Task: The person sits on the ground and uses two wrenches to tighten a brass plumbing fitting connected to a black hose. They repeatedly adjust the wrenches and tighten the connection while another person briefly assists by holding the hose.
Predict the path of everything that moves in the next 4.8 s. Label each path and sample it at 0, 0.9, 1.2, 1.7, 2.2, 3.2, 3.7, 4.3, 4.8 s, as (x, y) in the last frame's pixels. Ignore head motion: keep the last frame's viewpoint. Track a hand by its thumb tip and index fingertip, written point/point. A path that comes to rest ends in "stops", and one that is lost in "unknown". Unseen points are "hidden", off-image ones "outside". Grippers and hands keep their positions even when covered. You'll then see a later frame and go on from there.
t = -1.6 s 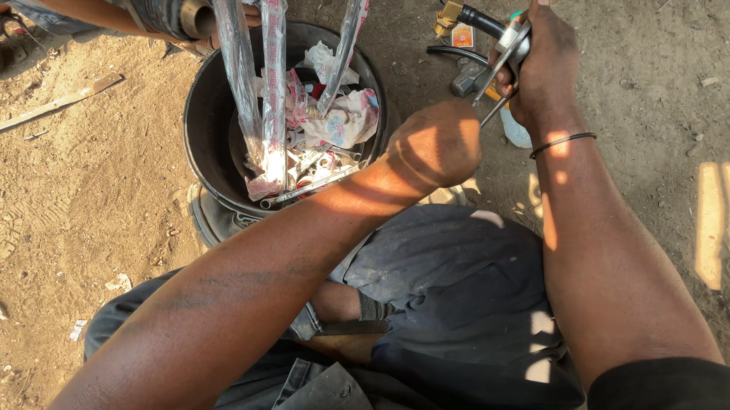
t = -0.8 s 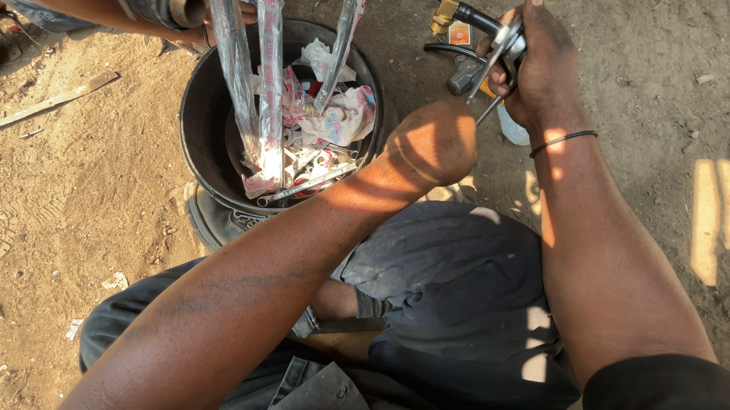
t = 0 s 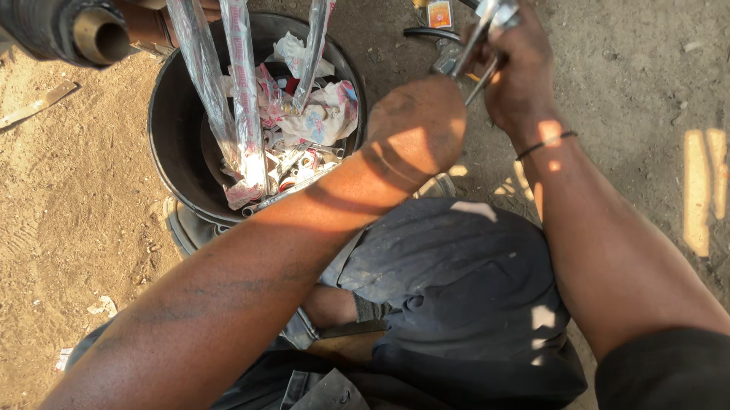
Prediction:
short black hose with brass elbow and steel nut: (477, 3) (460, 2) (455, 1) outside (423, 14) (403, 55) (420, 39) (417, 32) (418, 46)
large open-ended steel wrench: (468, 55) (475, 58) (463, 67) (451, 80) (436, 87) (415, 107) (434, 90) (435, 94) (435, 110)
steel wrench: (480, 83) (485, 85) (472, 94) (464, 105) (444, 100) (429, 125) (446, 107) (448, 111) (448, 117)
left hand: (445, 119)/(443, 112) (464, 126)/(462, 122) (455, 133)/(449, 122) (444, 119)/(435, 122) (420, 141)/(413, 108) (410, 150)/(401, 136) (435, 137)/(424, 130) (430, 142)/(418, 133) (444, 139)/(428, 138)
right hand: (491, 30)/(486, 17) outside/(485, 17) outside/(475, 9) outside/(463, 13) (446, 8)/(440, 24) (415, 43)/(411, 55) (440, 29)/(432, 38) (435, 26)/(432, 31) (438, 47)/(433, 50)

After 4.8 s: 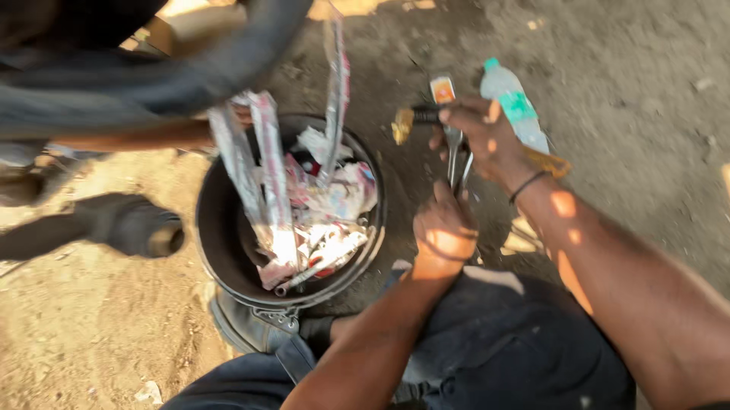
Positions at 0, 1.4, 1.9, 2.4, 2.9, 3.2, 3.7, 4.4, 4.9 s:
short black hose with brass elbow and steel nut: (427, 116) hidden hidden (385, 154) (382, 161) (377, 159) (369, 147) (380, 136) (377, 137)
large open-ended steel wrench: (452, 169) (409, 103) (400, 107) (424, 151) (430, 173) (433, 178) (424, 182) (444, 165) (439, 169)
steel wrench: (465, 173) (420, 206) (414, 204) (416, 220) (413, 214) (412, 214) (407, 207) (426, 190) (426, 191)
left hand: (465, 195)/(448, 195) (411, 127)/(393, 141) (401, 145)/(379, 150) (392, 163)/(388, 141) (384, 165)/(393, 155) (390, 167)/(386, 160) (376, 154)/(377, 142) (385, 142)/(388, 134) (380, 142)/(379, 139)
right hand: (445, 115)/(441, 118) (390, 134)/(388, 145) (398, 119)/(404, 146) (425, 124)/(426, 123) (408, 151)/(403, 161) (402, 155)/(410, 170) (397, 158)/(408, 178) (416, 141)/(423, 162) (414, 140)/(420, 159)

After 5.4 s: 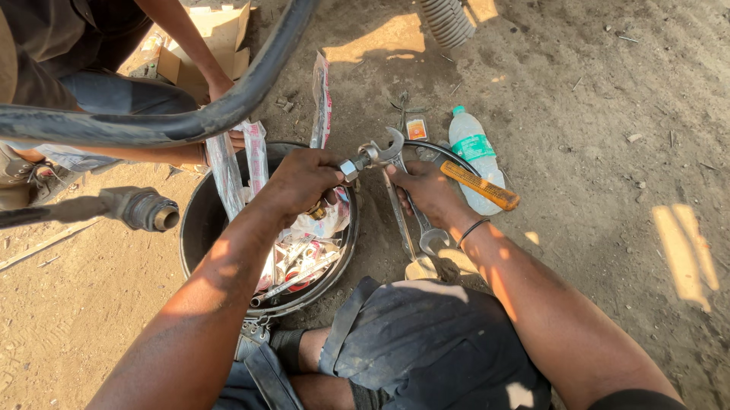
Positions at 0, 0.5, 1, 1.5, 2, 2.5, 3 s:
short black hose with brass elbow and steel nut: (341, 178) (341, 185) (347, 181) (339, 186) (348, 193) (368, 187) (386, 181)
large open-ended steel wrench: (412, 194) (409, 195) (420, 191) (388, 187) (440, 161) (471, 157) (446, 169)
steel wrench: (399, 214) (397, 218) (398, 214) (396, 225) (399, 218) (407, 216) (419, 213)
left hand: (338, 177)/(344, 173) (345, 178)/(360, 158) (352, 169)/(377, 148) (335, 133)/(365, 156) (338, 131)/(383, 160) (382, 140)/(404, 148) (411, 142)/(423, 148)
right hand: (388, 169)/(395, 188) (384, 176)/(393, 195) (394, 169)/(399, 183) (388, 197)/(400, 183) (410, 183)/(400, 171) (427, 178)/(438, 175) (425, 187)/(444, 166)

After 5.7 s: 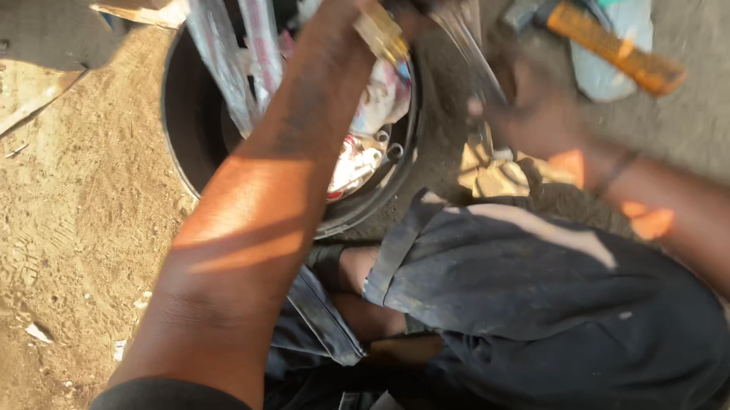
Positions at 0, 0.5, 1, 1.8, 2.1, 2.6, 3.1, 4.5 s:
short black hose with brass elbow and steel nut: hidden hidden hidden (406, 51) (419, 71) (442, 35) (423, 38) (385, 155)
large open-ended steel wrench: (485, 80) (472, 93) (460, 70) (534, 114) (556, 138) (548, 107) (533, 81) (490, 163)
steel wrench: hidden hidden hidden (485, 100) (498, 122) (499, 105) (490, 104) (430, 172)
right hand: (461, 106)/(475, 47) (460, 117)/(467, 96) (438, 79)/(461, 71) (516, 134)/(535, 127) (564, 169)/(574, 158) (533, 133)/(557, 117) (529, 105)/(559, 105) (533, 204)/(499, 183)

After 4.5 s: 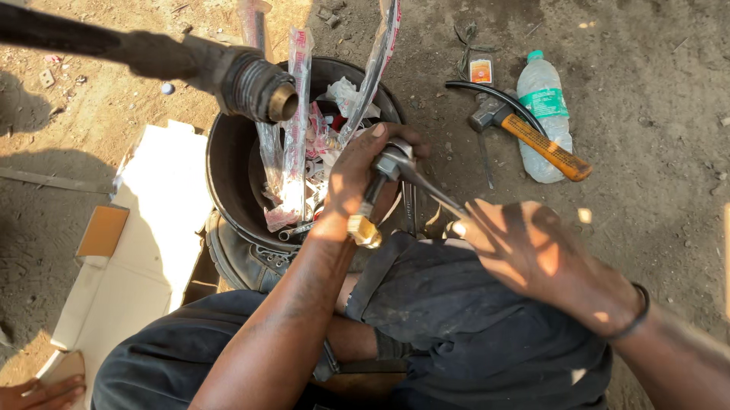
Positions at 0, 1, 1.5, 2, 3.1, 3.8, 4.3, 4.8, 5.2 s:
short black hose with brass elbow and steel nut: (376, 188) (392, 191) (388, 180) (379, 176) (418, 144) (437, 150) (435, 153) (417, 158) (414, 158)
large open-ended steel wrench: (456, 210) (485, 235) (450, 215) (426, 198) (451, 142) (473, 151) (471, 155) (454, 162) (451, 162)
steel wrench: (409, 205) (423, 213) (417, 193) (405, 198) (404, 161) (419, 166) (418, 167) (421, 201) (421, 192)
left hand: (379, 129)/(414, 138) (436, 135)/(439, 152) (402, 104)/(425, 123) (337, 108)/(369, 126) (393, 94)/(404, 83) (412, 118)/(433, 97) (417, 121)/(437, 98) (424, 100)/(447, 120) (428, 99)/(445, 124)
right hand: (489, 246)/(462, 224) (496, 270)/(505, 248) (464, 254)/(455, 223) (429, 224)/(437, 213) (429, 155)/(424, 155) (447, 152)/(438, 173) (445, 157)/(441, 178) (419, 163)/(419, 166) (418, 159)/(419, 165)

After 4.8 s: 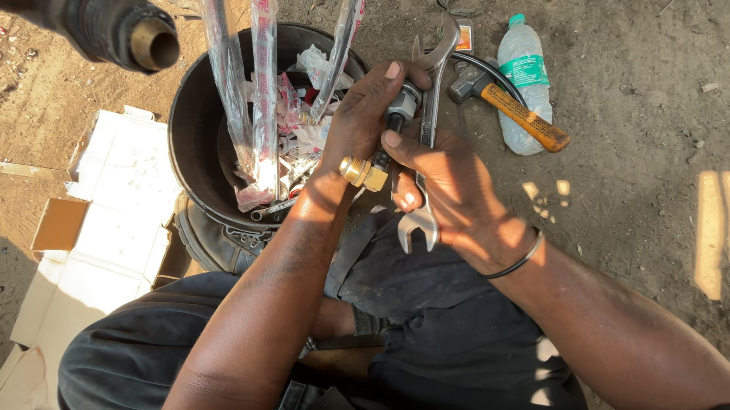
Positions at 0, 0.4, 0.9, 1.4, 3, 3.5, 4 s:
short black hose with brass elbow and steel nut: (390, 131) (387, 132) (366, 118) (356, 120) hidden (359, 50) (369, 80)
large open-ended steel wrench: (428, 134) (425, 135) (467, 184) (461, 171) (419, 128) (403, 133) (497, 148)
steel wrench: (396, 177) (396, 167) (396, 155) (396, 156) hidden (389, 131) (402, 144)
left hand: (395, 68)/(421, 90) (400, 68)/(419, 95) (383, 54)/(413, 84) (378, 41)/(412, 84) unknown
right hand: (392, 136)/(392, 140) (390, 132)/(392, 139) (448, 193)/(455, 197) (421, 167)/(455, 195) (414, 152)/(428, 145) (399, 161)/(408, 167) (500, 175)/(509, 182)

